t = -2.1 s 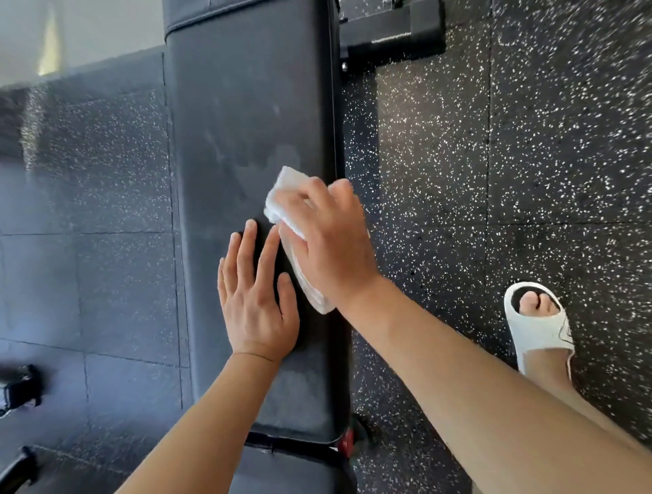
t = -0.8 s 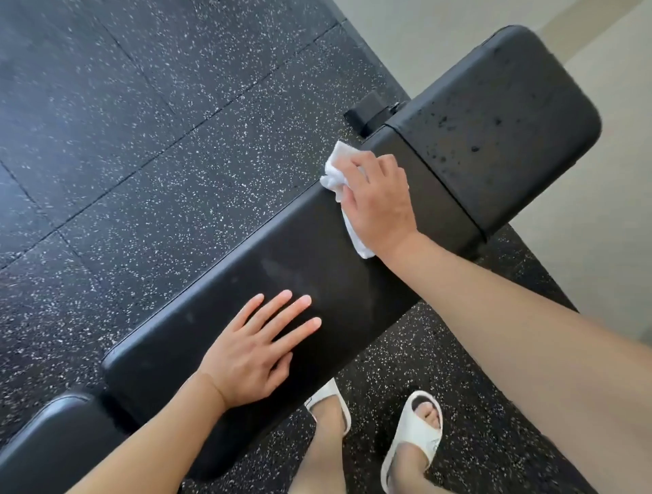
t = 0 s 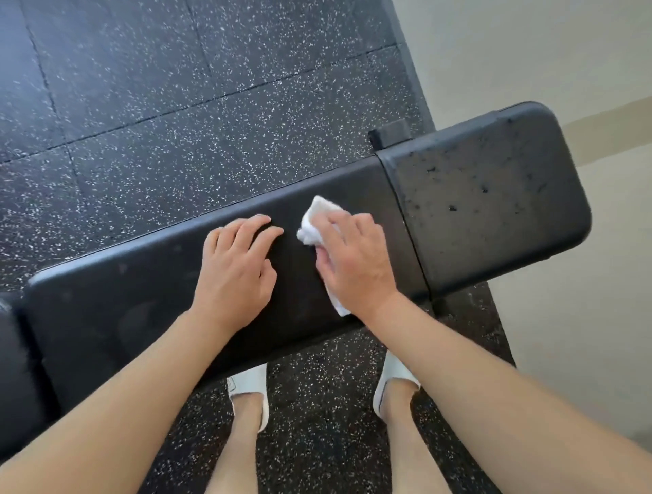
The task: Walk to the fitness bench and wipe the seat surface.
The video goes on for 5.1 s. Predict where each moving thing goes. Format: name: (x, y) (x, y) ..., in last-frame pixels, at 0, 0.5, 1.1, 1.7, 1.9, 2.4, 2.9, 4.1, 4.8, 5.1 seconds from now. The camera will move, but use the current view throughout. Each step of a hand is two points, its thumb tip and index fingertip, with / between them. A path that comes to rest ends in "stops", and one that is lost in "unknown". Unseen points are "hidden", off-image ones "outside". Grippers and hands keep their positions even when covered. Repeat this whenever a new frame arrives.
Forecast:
white cleaning cloth: (320, 236) (424, 232) (414, 121) (467, 119) (427, 129) (484, 174) (463, 144) (406, 122) (464, 135) (454, 174)
left hand: (264, 262)/(273, 231) (348, 200)/(349, 171) (354, 198)/(348, 167) stops
right hand: (325, 246)/(321, 217) (432, 234)/(425, 210) (412, 117)/(414, 106) (463, 116)/(465, 102) (426, 128)/(432, 115) (486, 171)/(492, 150) (469, 147)/(478, 127) (417, 125)/(417, 111) (472, 134)/(472, 113) (462, 173)/(464, 151)

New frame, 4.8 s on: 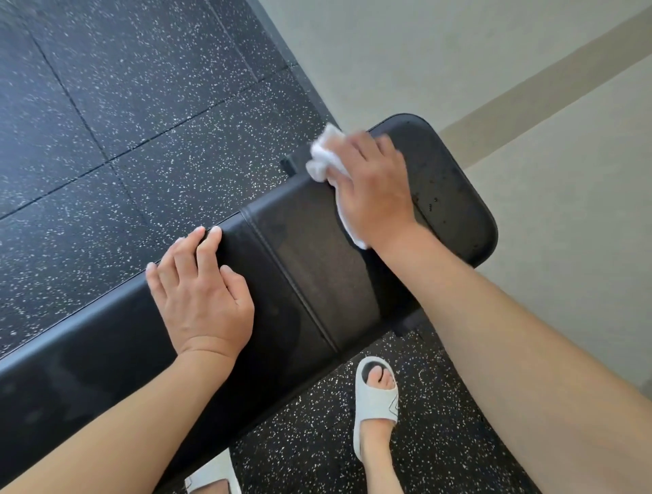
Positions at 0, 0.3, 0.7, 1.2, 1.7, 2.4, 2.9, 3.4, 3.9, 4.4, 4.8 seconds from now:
white cleaning cloth: (332, 168) (330, 215) (359, 260) (372, 349) (409, 310) (403, 224) (378, 252) (340, 187) (317, 203) (285, 189) (219, 197)
left hand: (223, 270)/(210, 234) (223, 271)/(210, 235) (226, 278)/(223, 231) (337, 263)/(360, 225) (334, 261)/(358, 224) (333, 264)/(353, 224) (336, 266)/(354, 226) (282, 239)/(285, 208) (231, 231)/(230, 222) (229, 234)/(229, 228) (228, 229)/(226, 233)
right hand: (339, 165)/(334, 142) (338, 212)/(333, 187) (369, 258)/(363, 235) (370, 342)/(387, 326) (419, 306)/(439, 298) (408, 239)/(414, 224) (387, 261)/(385, 241) (342, 182)/(342, 163) (293, 153)/(312, 161) (278, 162)/(294, 172) (212, 191)/(229, 198)

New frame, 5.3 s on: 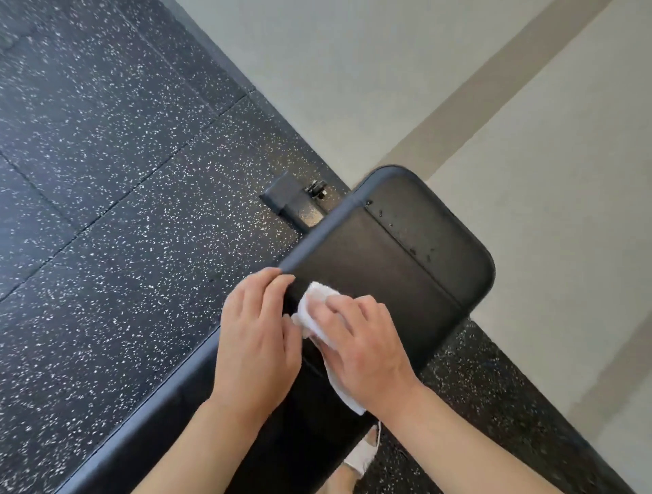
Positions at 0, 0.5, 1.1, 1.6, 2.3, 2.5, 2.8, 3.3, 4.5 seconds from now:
white cleaning cloth: (320, 329) (409, 375) (417, 380) (449, 334) (452, 270) (445, 298) (416, 260) (426, 279) (356, 191)
left hand: (284, 317)/(287, 281) (370, 309)/(386, 283) (373, 310)/(386, 279) (373, 310)/(386, 279) (375, 306)/(375, 265) (375, 303)/(365, 259) (374, 302)/(364, 258) stops
right hand: (322, 327)/(318, 300) (403, 370)/(419, 350) (423, 375)/(432, 361) (453, 325)/(466, 312) (456, 265)/(459, 244) (451, 295)/(446, 272) (418, 252)/(418, 232) (427, 274)/(424, 251) (353, 176)/(359, 167)

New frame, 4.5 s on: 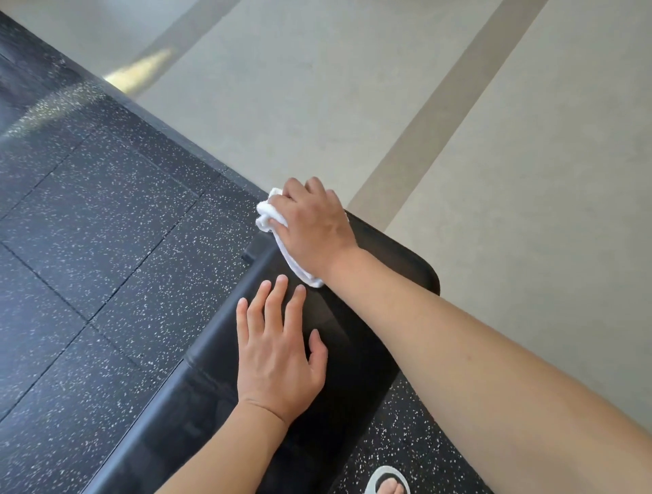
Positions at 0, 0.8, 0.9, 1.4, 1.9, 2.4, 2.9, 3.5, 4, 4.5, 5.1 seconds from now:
white cleaning cloth: (279, 229) (286, 226) (333, 249) (309, 218) (372, 264) (280, 226) (314, 215) (344, 219) (329, 217) (405, 253) (435, 298)
left hand: (311, 331)/(294, 291) (311, 331)/(298, 296) (301, 314)/(296, 292) (281, 270)/(274, 251) (282, 269)/(272, 250) (284, 275)/(274, 255) (287, 276)/(275, 254) (287, 266)/(282, 243) (315, 256)/(312, 227) stops
right hand: (271, 216)/(277, 208) (286, 220)/(281, 208) (332, 246)/(323, 228) (303, 211)/(301, 198) (375, 265)/(358, 241) (252, 222)/(262, 217) (289, 193)/(291, 197) (331, 209)/(331, 201) (317, 183)/(314, 195) (396, 233)/(388, 230) (439, 290)/(442, 273)

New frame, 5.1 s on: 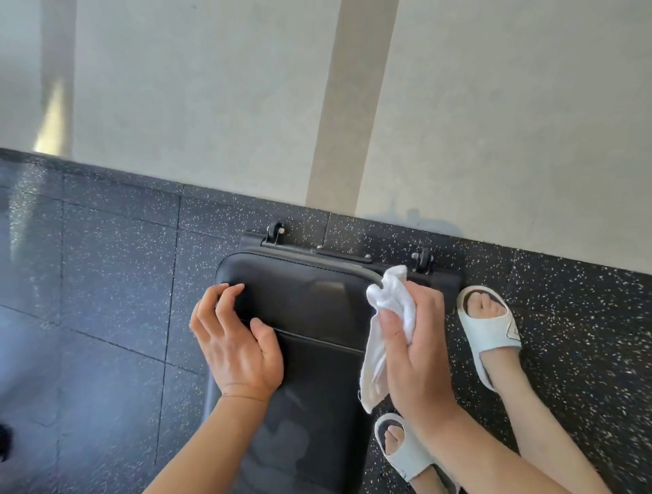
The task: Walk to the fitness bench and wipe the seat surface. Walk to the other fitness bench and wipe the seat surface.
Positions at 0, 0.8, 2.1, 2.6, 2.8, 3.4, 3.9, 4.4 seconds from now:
white cleaning cloth: (386, 321) (324, 327) outside hidden hidden hidden hidden hidden
left hand: (254, 323)/(238, 288) (249, 322)/(231, 289) outside unknown
right hand: (388, 309)/(389, 284) (341, 325)/(313, 310) outside/(271, 478) unknown

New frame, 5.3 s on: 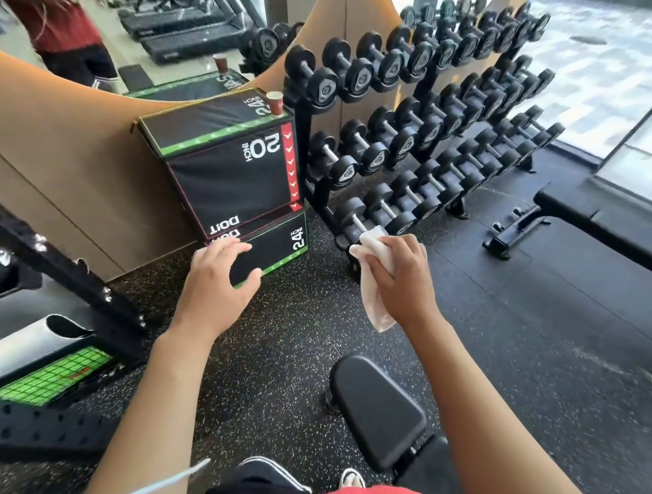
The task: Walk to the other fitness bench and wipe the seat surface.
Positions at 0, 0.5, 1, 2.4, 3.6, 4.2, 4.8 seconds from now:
white cleaning cloth: (374, 274) (339, 214) (354, 194) (455, 141) (592, 139) (635, 109) outside
left hand: (255, 273)/(248, 250) (251, 196)/(253, 179) (280, 167)/(285, 153) (414, 107)/(425, 95) (546, 108)/(553, 100) (592, 87)/(599, 80) (637, 84)/(638, 77)
right hand: (369, 256)/(379, 245) (337, 198)/(350, 195) (354, 178)/(366, 178) (462, 129)/(470, 131) (598, 129)/(607, 131) (642, 98)/(649, 101) outside

